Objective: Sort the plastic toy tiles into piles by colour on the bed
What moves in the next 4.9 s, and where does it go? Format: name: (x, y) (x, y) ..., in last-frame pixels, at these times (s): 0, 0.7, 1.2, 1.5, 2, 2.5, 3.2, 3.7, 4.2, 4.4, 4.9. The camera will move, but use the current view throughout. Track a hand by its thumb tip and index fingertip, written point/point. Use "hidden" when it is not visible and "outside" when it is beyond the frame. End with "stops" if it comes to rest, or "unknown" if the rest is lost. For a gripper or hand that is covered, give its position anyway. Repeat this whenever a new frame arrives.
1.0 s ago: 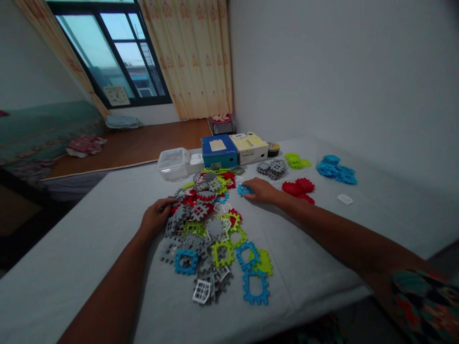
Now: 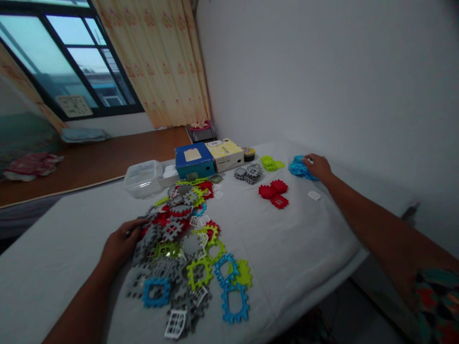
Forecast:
grey toothed tile: hidden (178, 213) (195, 217) (195, 215) (194, 215) (208, 208) (214, 194) (257, 163) (253, 169) (252, 171) hidden
right hand: (300, 158)/(300, 157) (184, 222)/(177, 212) (199, 221)/(194, 214) (204, 222)/(195, 212) (201, 221)/(195, 217) (214, 201)/(210, 199) (218, 201)/(213, 188) (256, 165)/(257, 161) (255, 166)/(253, 167) (254, 164)/(249, 164) (196, 236)/(186, 223)

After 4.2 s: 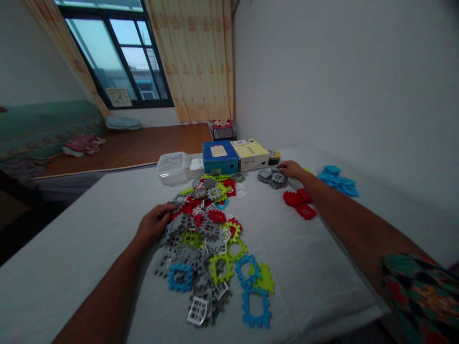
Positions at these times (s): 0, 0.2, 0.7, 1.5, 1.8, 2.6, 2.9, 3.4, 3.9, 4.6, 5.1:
grey lattice tile: hidden hidden (210, 228) (261, 171) (268, 174) hidden hidden hidden hidden hidden hidden
red lattice tile: (217, 217) (217, 217) (217, 217) (217, 217) (217, 217) (222, 216) (242, 200) (305, 202) hidden hidden hidden
red toothed tile: (232, 229) (232, 229) (232, 229) (232, 229) (232, 229) (232, 229) (232, 229) (232, 229) (235, 232) (288, 196) (306, 204)
right hand: (280, 170)/(277, 170) (280, 168)/(274, 168) (219, 229)/(211, 215) (263, 169)/(263, 167) (274, 170)/(276, 170) (220, 229)/(217, 212) (239, 211)/(236, 195) (301, 210)/(309, 202) (245, 239)/(231, 225) (287, 204)/(283, 192) (304, 208)/(310, 201)

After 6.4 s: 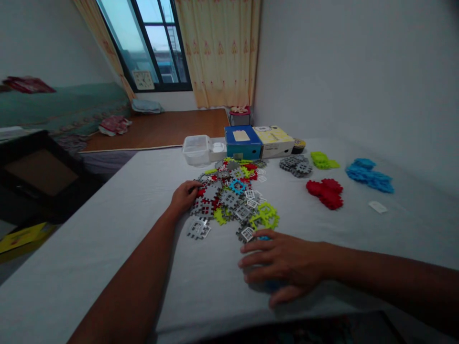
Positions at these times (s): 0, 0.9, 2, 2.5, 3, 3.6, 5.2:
blue rectangular frame tile: (272, 283) (267, 185) hidden hidden hidden hidden hidden
blue toothed frame tile: (263, 240) (255, 187) (256, 192) (256, 192) (263, 187) (271, 182) hidden
left hand: (196, 190)/(202, 186) (212, 193)/(212, 183) (205, 186)/(206, 182) (210, 185)/(211, 181) (214, 181)/(216, 179) (240, 209)/(243, 198) (233, 198)/(236, 194)
right hand: (273, 303)/(249, 283) (261, 191)/(258, 177) unknown

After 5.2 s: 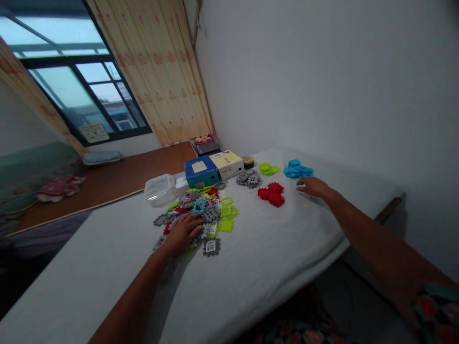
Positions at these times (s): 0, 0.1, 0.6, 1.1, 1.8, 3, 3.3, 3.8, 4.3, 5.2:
grey frame tile: hidden hidden (214, 215) (233, 190) (249, 173) hidden hidden hidden hidden hidden
round grey gear tile: hidden hidden hidden hidden hidden (181, 222) (180, 221) (187, 219) (185, 217) (188, 205)
left hand: (201, 227)/(205, 222) (201, 225)/(206, 222) (188, 226)/(195, 221) (192, 227)/(199, 223) (190, 228)/(198, 222) (181, 228)/(181, 221) (177, 222)/(180, 218) (181, 227)/(184, 225) (179, 221)/(184, 217) (181, 216)/(186, 213)
right hand: (297, 182)/(298, 181) (297, 190)/(296, 188) (219, 220)/(210, 211) (229, 195)/(230, 189) (249, 169)/(252, 172) (240, 176)/(242, 173) (244, 177)/(245, 174) (200, 231)/(193, 224) (201, 219)/(195, 211) (209, 207)/(207, 196)

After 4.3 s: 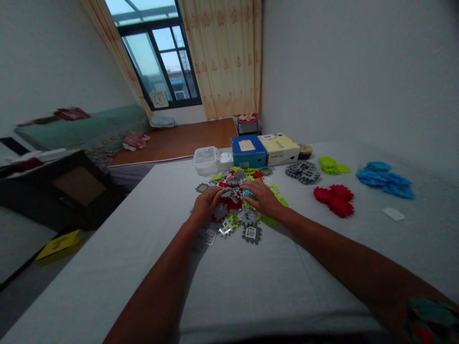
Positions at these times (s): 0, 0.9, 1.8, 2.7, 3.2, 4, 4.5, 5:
blue square frame tile: (247, 193) (247, 193) (247, 193) (252, 190) (249, 194) (254, 194) stops
round grey gear tile: (227, 192) (232, 182) (293, 170) hidden hidden hidden hidden hidden
solid grey tile: hidden hidden (218, 212) (218, 212) (218, 212) (218, 212) (224, 206) (235, 206)
left hand: (222, 194)/(225, 192) (226, 190)/(228, 188) (200, 187)/(201, 185) (219, 201)/(219, 193) (216, 199)/(219, 197) (212, 196)/(214, 195) (222, 203)/(222, 201) (231, 202)/(231, 199)
right hand: (243, 199)/(238, 189) (252, 189)/(252, 177) (300, 168)/(298, 165) (256, 197)/(252, 186) (255, 196)/(250, 193) (258, 192)/(255, 184) (245, 204)/(239, 192) (242, 212)/(237, 200)

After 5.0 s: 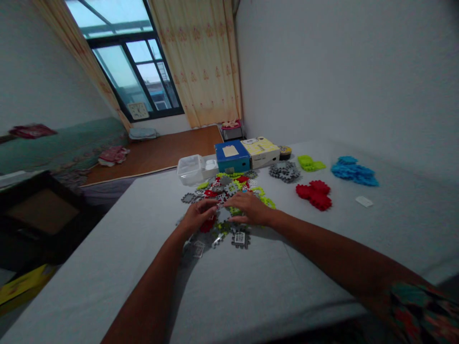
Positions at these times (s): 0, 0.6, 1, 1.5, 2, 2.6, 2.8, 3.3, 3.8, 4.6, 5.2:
solid grey tile: (223, 213) (274, 183) hidden hidden hidden hidden hidden hidden hidden hidden hidden
grey square lattice tile: hidden hidden (255, 191) (257, 188) (273, 180) (274, 183) (274, 183) hidden hidden hidden hidden
grey gear tile: hidden hidden hidden hidden hidden (217, 203) (226, 208) (254, 183) (266, 181) (275, 181) (275, 181)
left hand: (218, 209)/(218, 206) (210, 205)/(213, 203) (206, 204)/(208, 201) (190, 201)/(192, 197) (189, 204)/(192, 201) (210, 208)/(213, 206) (218, 211)/(223, 209) (210, 204)/(215, 197) (208, 211)/(208, 204) (205, 209)/(204, 210) (195, 204)/(196, 202)
right hand: (230, 218)/(224, 206) (271, 186)/(273, 181) (255, 190)/(255, 190) (257, 195)/(254, 183) (271, 183)/(273, 178) (244, 196)/(240, 193) (233, 214)/(225, 200) (253, 189)/(255, 185) (263, 184)/(261, 181) (245, 200)/(241, 198) (243, 201)/(239, 199)

